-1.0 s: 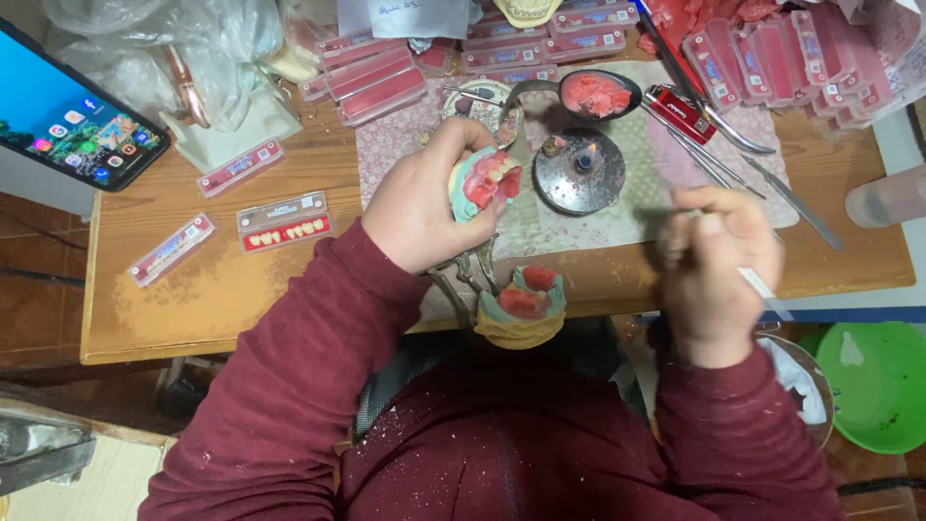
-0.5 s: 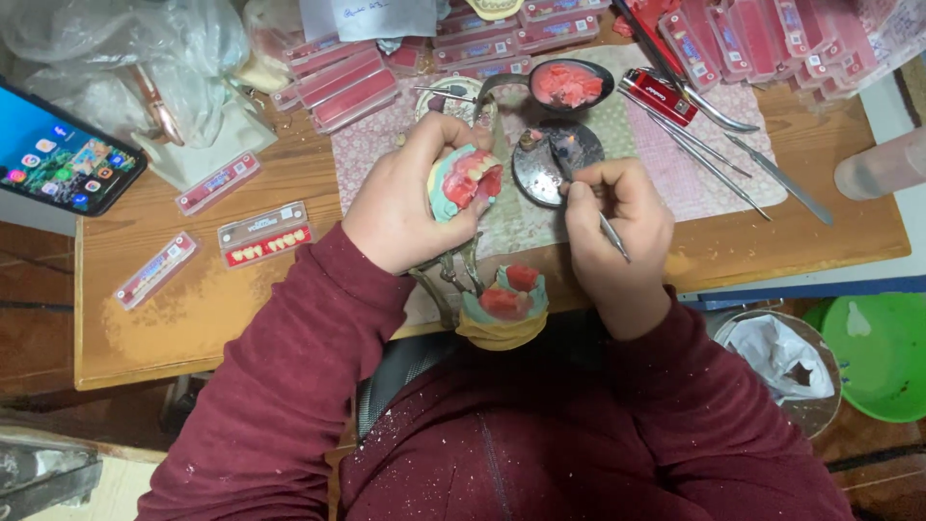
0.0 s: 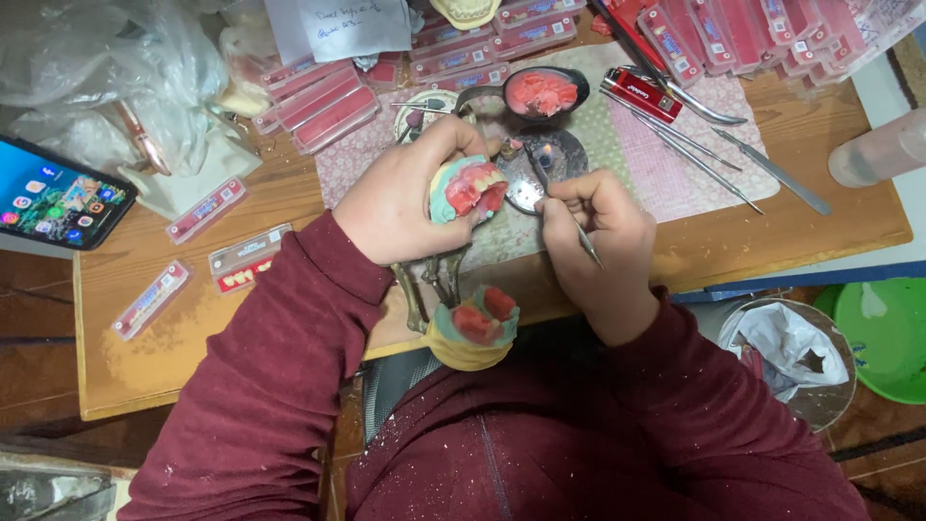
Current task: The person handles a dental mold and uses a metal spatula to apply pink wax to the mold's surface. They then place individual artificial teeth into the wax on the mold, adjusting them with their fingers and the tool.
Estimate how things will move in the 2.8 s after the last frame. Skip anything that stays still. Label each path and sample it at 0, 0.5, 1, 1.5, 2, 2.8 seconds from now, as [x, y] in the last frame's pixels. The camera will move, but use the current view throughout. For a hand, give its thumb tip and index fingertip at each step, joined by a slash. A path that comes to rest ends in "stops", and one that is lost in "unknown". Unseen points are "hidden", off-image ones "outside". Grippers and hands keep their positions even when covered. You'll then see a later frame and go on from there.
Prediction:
metal wax spatula: [564, 211] [564, 212] [559, 208] [561, 208] [556, 203] [624, 157]
left hand: [470, 221]/[473, 151] [469, 223]/[480, 154] [471, 223]/[481, 156] [476, 218]/[480, 157] [476, 218]/[478, 161] [476, 227]/[490, 172]
right hand: [553, 199]/[557, 197] [563, 196]/[557, 199] [557, 199]/[549, 202] [560, 198]/[549, 201] [559, 199]/[548, 199] [618, 166]/[610, 153]

